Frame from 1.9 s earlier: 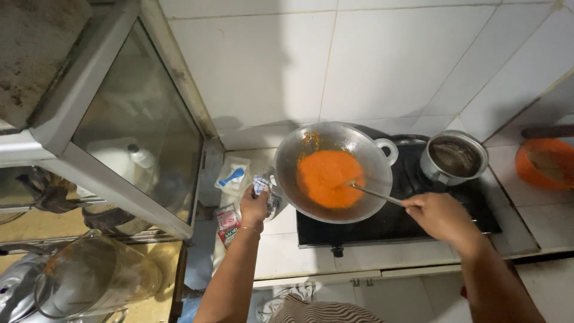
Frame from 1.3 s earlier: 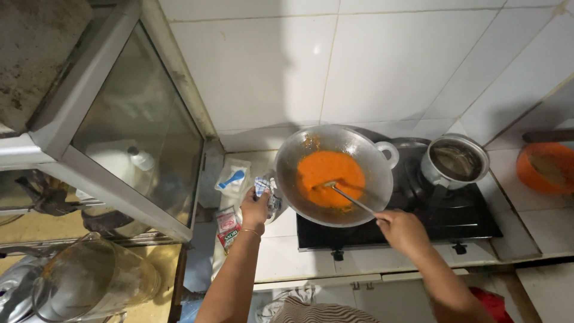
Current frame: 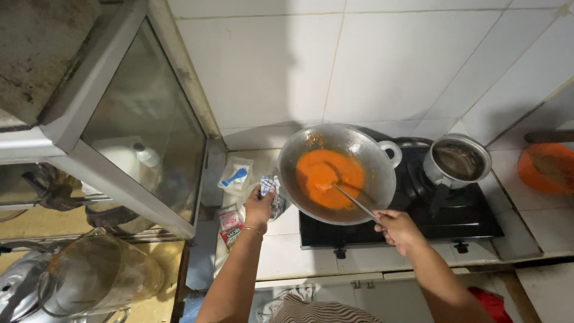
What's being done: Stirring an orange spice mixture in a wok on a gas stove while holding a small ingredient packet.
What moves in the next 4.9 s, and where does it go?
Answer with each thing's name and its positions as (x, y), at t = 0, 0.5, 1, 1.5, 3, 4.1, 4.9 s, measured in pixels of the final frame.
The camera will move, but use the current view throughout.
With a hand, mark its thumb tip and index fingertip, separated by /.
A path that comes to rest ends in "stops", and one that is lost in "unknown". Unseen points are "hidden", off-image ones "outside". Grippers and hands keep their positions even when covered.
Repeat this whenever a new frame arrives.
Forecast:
long metal spatula: (348, 196) (364, 176) (366, 192) (344, 183) (347, 181) (342, 196) (376, 184)
right hand: (377, 216)/(376, 213) (388, 206)/(386, 200) (390, 220)/(388, 217) (377, 212)/(373, 207) (380, 214)/(374, 207) (372, 220)/(371, 216) (394, 215)/(393, 212)

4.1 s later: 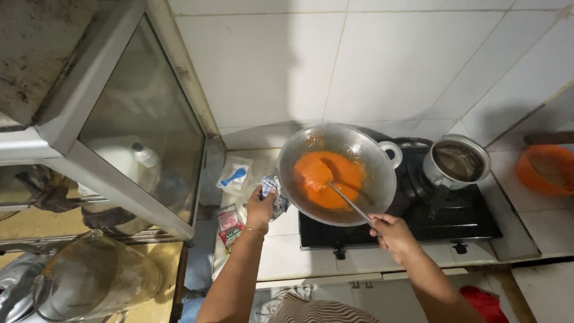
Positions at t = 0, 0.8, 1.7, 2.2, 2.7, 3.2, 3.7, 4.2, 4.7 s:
long metal spatula: (343, 196) (376, 184) (349, 176) (340, 162) (371, 165) (385, 194) (342, 166) (323, 181) (345, 199)
right hand: (373, 221)/(371, 217) (394, 216)/(393, 213) (365, 199)/(373, 197) (377, 185)/(365, 177) (402, 193)/(394, 187) (411, 224)/(406, 213) (348, 195)/(349, 183) (336, 214)/(337, 203) (380, 224)/(373, 214)

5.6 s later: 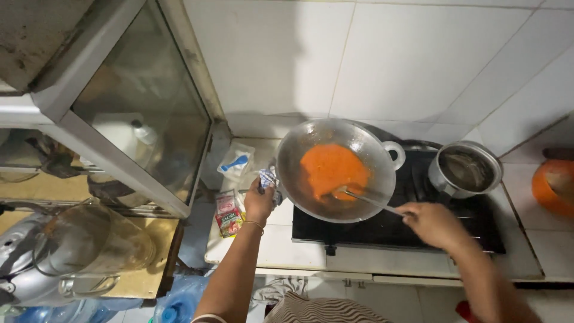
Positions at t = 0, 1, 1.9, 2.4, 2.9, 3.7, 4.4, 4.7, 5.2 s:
long metal spatula: (369, 200) (345, 161) (383, 195) (369, 198) (344, 172) (343, 180) (374, 210) (342, 198) (340, 164)
crumpled blue and white checkered cloth: (269, 183) (267, 188) (273, 188) (267, 187) (258, 186) (265, 188) (266, 192) (263, 193) (257, 196)
left hand: (276, 187)/(263, 178) (269, 190)/(258, 184) (274, 187)/(264, 181) (272, 189)/(262, 182) (264, 187)/(254, 180) (267, 189)/(260, 183) (267, 191)/(259, 184) (264, 195)/(256, 188) (261, 196)/(252, 190)
right hand: (407, 218)/(396, 212) (368, 187)/(364, 182) (419, 216)/(408, 210) (400, 222)/(391, 216) (365, 198)/(361, 191) (365, 209)/(360, 201) (413, 231)/(403, 224) (369, 227)/(363, 218) (364, 194)/(359, 185)

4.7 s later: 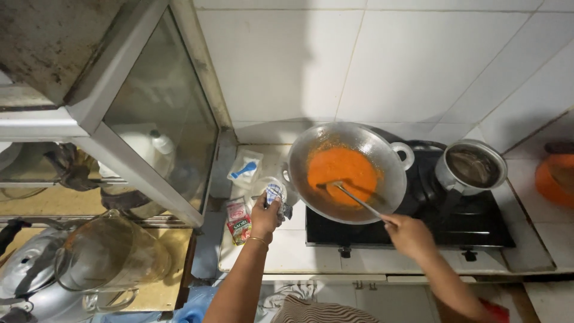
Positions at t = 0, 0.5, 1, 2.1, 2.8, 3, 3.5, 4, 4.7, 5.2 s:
long metal spatula: (357, 199) (353, 166) (390, 179) (369, 187) (354, 174) (359, 185) (383, 201) (360, 199) (354, 164) (344, 177)
crumpled blue and white checkered cloth: (276, 198) (271, 201) (282, 199) (282, 197) (281, 193) (278, 185) (280, 181) (281, 181) (282, 181) (268, 195)
left hand: (278, 200)/(269, 194) (276, 201)/(265, 196) (284, 200)/(274, 194) (285, 197)/(275, 193) (284, 192)/(275, 187) (283, 183)/(269, 180) (287, 180)/(273, 178) (288, 183)/(273, 178) (288, 183)/(274, 178) (271, 193)/(260, 193)
right hand: (386, 227)/(379, 218) (378, 194)/(372, 187) (421, 206)/(413, 201) (397, 211)/(389, 203) (375, 199)/(370, 193) (385, 213)/(377, 204) (423, 225)/(413, 219) (390, 226)/(383, 219) (371, 192)/(367, 182) (363, 200)/(358, 193)

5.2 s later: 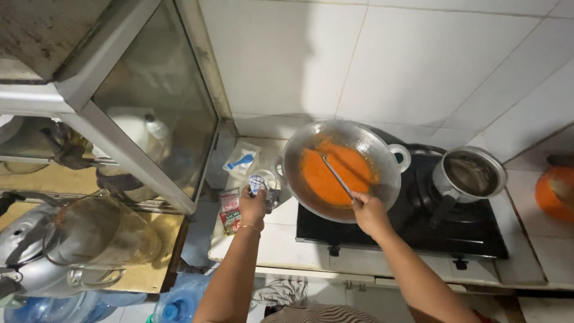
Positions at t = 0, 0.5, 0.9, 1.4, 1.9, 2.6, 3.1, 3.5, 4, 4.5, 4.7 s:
long metal spatula: (336, 176) (337, 167) (341, 192) (347, 167) (357, 154) (391, 208) (385, 212) (398, 207) (389, 180) (379, 166) (367, 157)
crumpled blue and white checkered cloth: (260, 188) (253, 193) (254, 195) (273, 187) (275, 180) (276, 180) (276, 181) (275, 183) (275, 180) (276, 183) (276, 186)
left hand: (262, 187)/(252, 186) (256, 192)/(251, 192) (256, 192)/(252, 192) (276, 185)/(268, 181) (277, 181)/(266, 178) (280, 179)/(272, 175) (279, 180)/(272, 176) (277, 181)/(267, 176) (285, 181)/(271, 176) (284, 186)/(271, 180) (280, 186)/(269, 181)
right hand: (353, 200)/(349, 192) (355, 191)/(352, 184) (370, 214)/(365, 205) (382, 189)/(378, 187) (391, 177)/(385, 173) (421, 237)/(409, 227) (416, 242)/(409, 231) (432, 234)/(423, 227) (418, 199)/(412, 197) (411, 192)/(404, 186) (397, 182)/(393, 179)

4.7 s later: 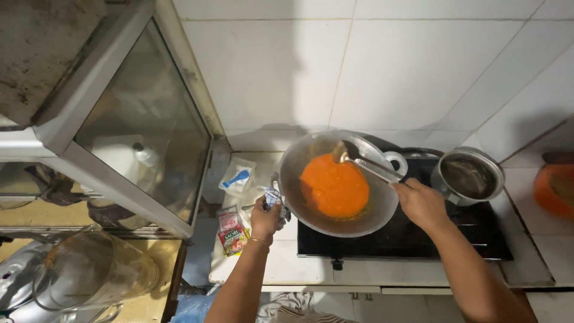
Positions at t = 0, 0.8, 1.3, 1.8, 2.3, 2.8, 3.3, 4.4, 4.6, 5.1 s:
long metal spatula: (366, 168) (389, 183) (386, 192) (334, 177) (322, 195) (354, 216) (395, 224) (350, 179) (343, 178) (345, 194)
left hand: (279, 203)/(268, 198) (287, 201)/(274, 196) (281, 200)/(271, 196) (286, 201)/(275, 197) (281, 200)/(270, 194) (280, 200)/(269, 195) (280, 202)/(271, 197) (278, 205)/(267, 201) (280, 198)/(268, 195) (279, 190)/(269, 190)
right hand: (398, 191)/(393, 188) (420, 209)/(413, 207) (417, 225)/(407, 214) (335, 207)/(338, 194) (332, 225)/(334, 212) (390, 240)/(377, 228) (444, 242)/(426, 236) (370, 206)/(364, 197) (360, 206)/(355, 196) (366, 221)/(362, 210)

